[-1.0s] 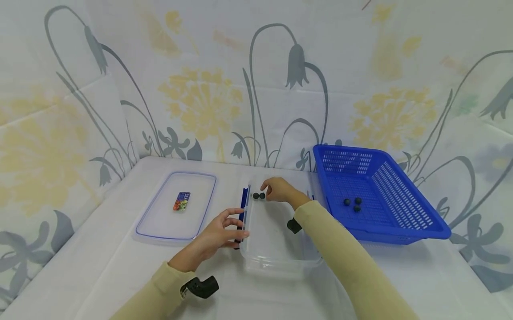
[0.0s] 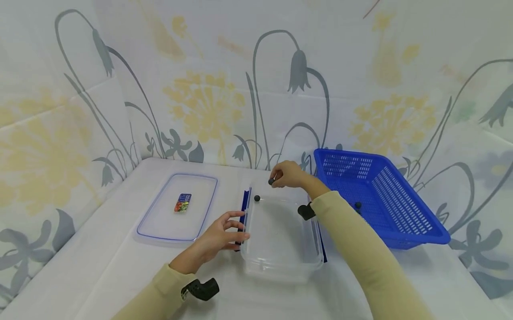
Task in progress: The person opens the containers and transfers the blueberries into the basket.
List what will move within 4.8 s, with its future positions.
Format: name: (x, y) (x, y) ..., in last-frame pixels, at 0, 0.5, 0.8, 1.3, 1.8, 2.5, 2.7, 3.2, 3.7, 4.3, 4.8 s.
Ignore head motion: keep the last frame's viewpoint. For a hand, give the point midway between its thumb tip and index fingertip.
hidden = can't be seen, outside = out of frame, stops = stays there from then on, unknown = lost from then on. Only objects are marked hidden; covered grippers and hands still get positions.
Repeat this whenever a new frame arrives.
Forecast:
dark blueberry: (271, 181) (301, 168) (323, 166) (353, 179) (358, 193) (366, 204) stops
right hand: (274, 184) (305, 170) (324, 169) (353, 182) (359, 195) (349, 180) (336, 173) (301, 173) (275, 181) (261, 195) (260, 201)

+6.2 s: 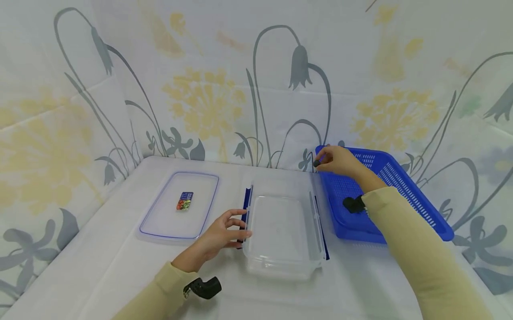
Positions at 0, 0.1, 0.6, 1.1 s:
dark blueberry: (316, 164) (325, 163) (357, 175) (360, 189)
right hand: (319, 165) (326, 166) (357, 178) (363, 191)

